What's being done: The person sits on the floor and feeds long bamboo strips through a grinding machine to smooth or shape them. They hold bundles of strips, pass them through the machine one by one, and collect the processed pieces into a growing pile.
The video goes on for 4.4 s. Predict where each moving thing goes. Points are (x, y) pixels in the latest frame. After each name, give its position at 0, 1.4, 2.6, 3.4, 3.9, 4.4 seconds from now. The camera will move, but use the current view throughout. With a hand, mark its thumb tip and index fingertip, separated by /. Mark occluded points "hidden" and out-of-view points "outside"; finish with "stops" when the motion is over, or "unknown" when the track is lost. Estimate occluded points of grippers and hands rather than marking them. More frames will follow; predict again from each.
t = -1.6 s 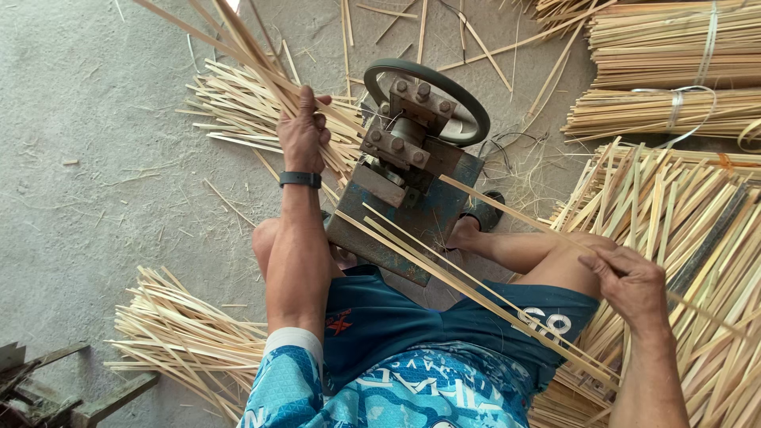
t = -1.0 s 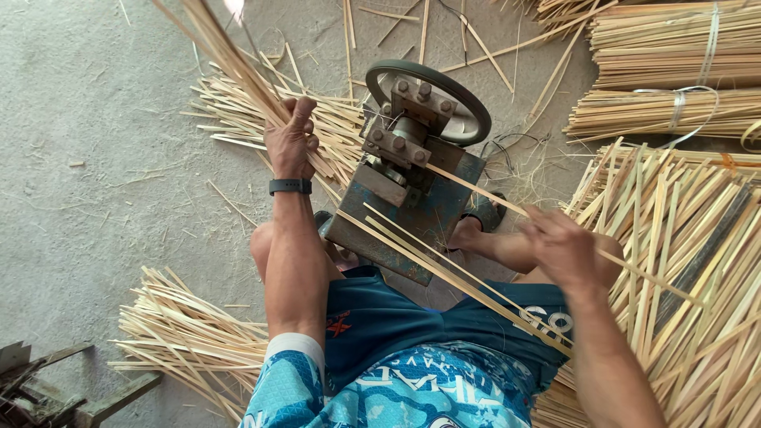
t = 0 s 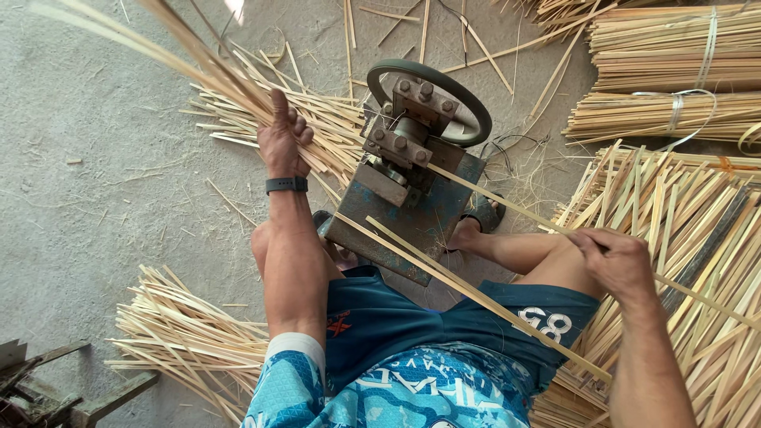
bunch of thin bamboo strips: (232, 81) (236, 78) (234, 79) (242, 90) (88, 292) (142, 340)
bamboo strip: (487, 300) (602, 246) hidden hidden hidden hidden
bamboo strip: (470, 294) (470, 294) (568, 236) (268, 125) hidden hidden
left hand: (272, 95)/(281, 106) (273, 97)/(288, 100) (279, 97)/(294, 101) (271, 92)/(283, 101) (159, 296)/(152, 304) (184, 328)/(132, 369)
right hand: (572, 238)/(574, 236) (597, 253)/(603, 245) (556, 242)/(563, 230) (495, 270)/(494, 260) (452, 272)/(450, 262) (539, 256)/(536, 251)

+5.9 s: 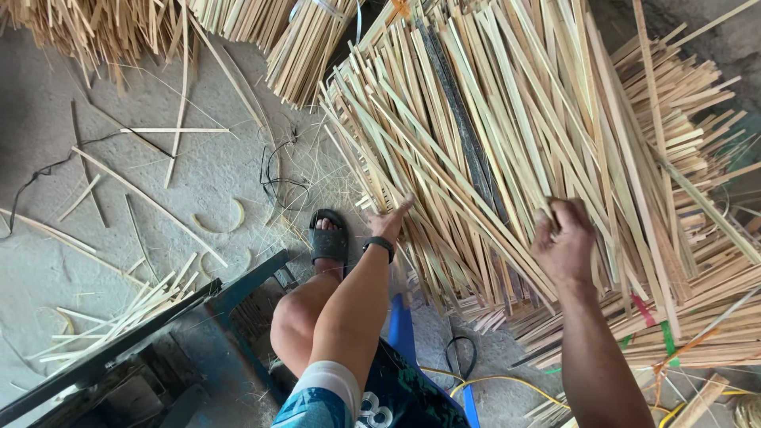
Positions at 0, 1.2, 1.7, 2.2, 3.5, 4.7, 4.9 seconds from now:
large bundle of bamboo strips: (440, 166) (437, 185) (445, 183) (436, 193) (501, 185) outside outside
left hand: (411, 200)/(363, 214) (447, 207)/(397, 207) (450, 206)/(417, 210) (429, 202)/(438, 196) (505, 192)/(458, 187) outside outside
right hand: (543, 211)/(545, 203) (436, 225)/(484, 192) (434, 228)/(485, 198) (449, 235)/(456, 211) (511, 225)/(500, 176) outside outside/(302, 396)

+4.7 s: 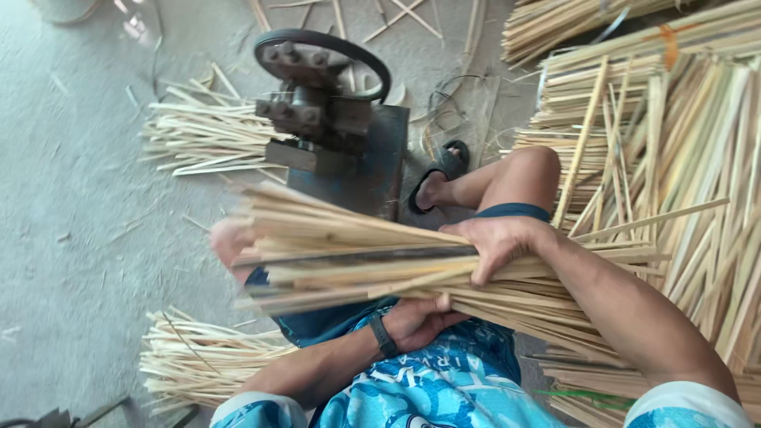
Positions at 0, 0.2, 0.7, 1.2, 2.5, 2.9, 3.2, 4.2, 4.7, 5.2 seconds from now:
large bundle of bamboo strips: (446, 271) (437, 256) (416, 254) stops
bunch of thin bamboo strips: hidden hidden hidden hidden (126, 134) (163, 116) (172, 105) (170, 122) (182, 110) (167, 125)
bamboo strip: hidden hidden (472, 213) (477, 164) hidden hidden hidden hidden hidden hidden
bamboo strip: hidden hidden hidden hidden (497, 173) (402, 155) (218, 125) hidden hidden hidden
bamboo strip: hidden hidden hidden hidden hidden hidden hidden (472, 172) (213, 121) hidden
left hand: (445, 299)/(461, 273) (431, 271)/(447, 265) (352, 260)/(365, 255) (302, 239)/(230, 233) (155, 153)/(169, 145) (207, 128)/(211, 131) (197, 111)/(211, 113) (200, 121)/(213, 124) (203, 107)/(217, 111) (169, 120)/(193, 116)
right hand: (477, 286)/(434, 252) (443, 255)/(424, 207) (413, 196)/(412, 186) (400, 161)/(398, 155) (510, 177)/(513, 170) (436, 181)/(438, 163) (428, 209)/(431, 206) (442, 168)/(435, 162) (424, 216)/(426, 209) (442, 209)/(441, 201)

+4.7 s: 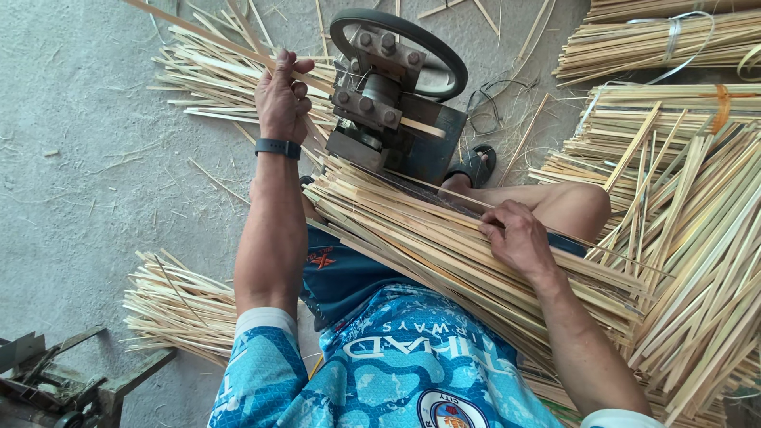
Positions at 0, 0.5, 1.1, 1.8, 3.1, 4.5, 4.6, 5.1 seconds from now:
bunch of thin bamboo strips: (256, 48) (234, 60) (227, 63) (231, 60) (249, 13) (198, 45) (214, 54) (197, 19)
dark bamboo strip: hidden (505, 229) (560, 204) (557, 201) hidden hidden hidden hidden
dark bamboo strip: hidden hidden hidden hidden (568, 234) (562, 198) (463, 156) (162, 7)
left hand: (280, 51)/(291, 59) (240, 55)/(263, 57) (240, 68)/(264, 69) (271, 74)/(273, 76) outside (219, 46)/(237, 58) (257, 65)/(258, 71) (235, 36)/(243, 46)
right hand: (481, 228)/(485, 221) (497, 224)/(498, 215) (573, 227)/(574, 221) (538, 195)/(540, 184) (554, 231)/(556, 229) (518, 189)/(522, 176) (495, 185)/(505, 162) (499, 228)/(507, 210)

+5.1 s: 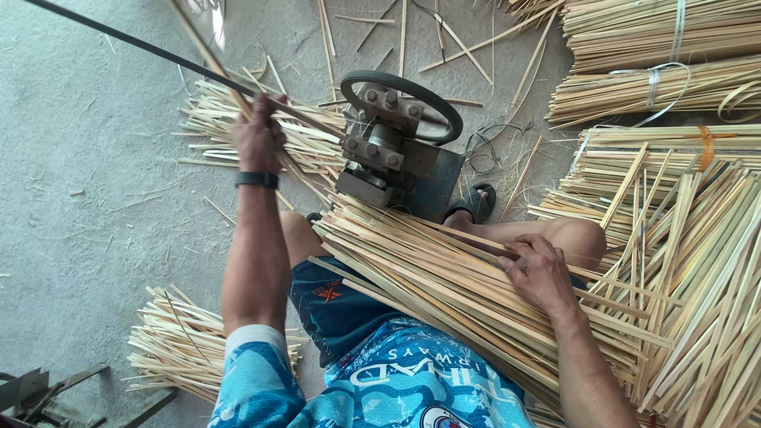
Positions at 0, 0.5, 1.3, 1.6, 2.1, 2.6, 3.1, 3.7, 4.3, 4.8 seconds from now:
bunch of thin bamboo strips: (226, 77) (217, 80) (203, 84) (243, 91) (260, 92) (285, 97) (228, 102) (270, 108) (230, 56) (232, 77)
bamboo strip: hidden hidden (579, 257) (597, 234) (570, 227) (311, 116) hidden hidden hidden hidden
dark bamboo strip: hidden hidden hidden hidden hidden hidden (576, 229) (411, 171) (249, 32) hidden
right hand: (502, 262)/(509, 244) (500, 261)/(507, 242) (564, 261)/(563, 253) (579, 235)/(585, 223) (533, 220)/(536, 215) (502, 258)/(503, 251) (551, 228)/(559, 216) (503, 230)/(508, 212) (504, 266)/(501, 260) (497, 259)/(498, 254)

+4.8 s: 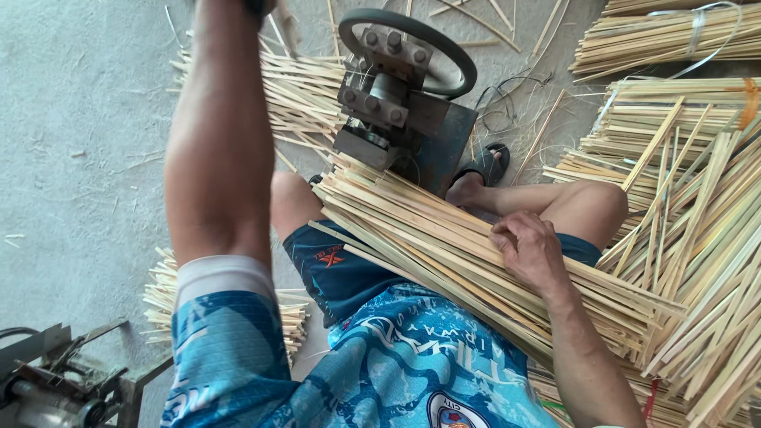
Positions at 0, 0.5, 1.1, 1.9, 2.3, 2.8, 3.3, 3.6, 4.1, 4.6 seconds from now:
bunch of thin bamboo strips: (201, 38) (204, 63) (264, 61) (242, 71) (264, 62) (174, 63) (225, 63) (227, 66) (167, 120) (254, 66)
bamboo strip: hidden (586, 209) (304, 92) hidden hidden hidden hidden hidden hidden hidden
bamboo strip: hidden hidden hidden (442, 145) (242, 60) hidden hidden hidden hidden hidden
bamboo strip: hidden hidden hidden hidden (550, 225) (462, 159) hidden hidden hidden hidden
bamboo strip: hidden hidden hidden hidden hidden hidden (532, 233) (594, 224) (565, 201) (281, 85)
left hand: outside/(241, 4) (225, 49)/(229, 70) (288, 65)/(299, 74) (266, 67)/(272, 75) (283, 58)/(292, 68) (122, 20)/(155, 33) (288, 67)/(269, 74) (264, 76)/(262, 77) (208, 128)/(213, 133) (284, 78)/(303, 85)
right hand: (495, 235)/(496, 230) (549, 191)/(552, 188) (499, 238)/(501, 229) (480, 202)/(481, 191) (529, 218)/(529, 214) (495, 197)/(497, 179) (519, 231)/(522, 229) (583, 220)/(590, 218) (535, 192)/(539, 184) (508, 245)/(508, 238)

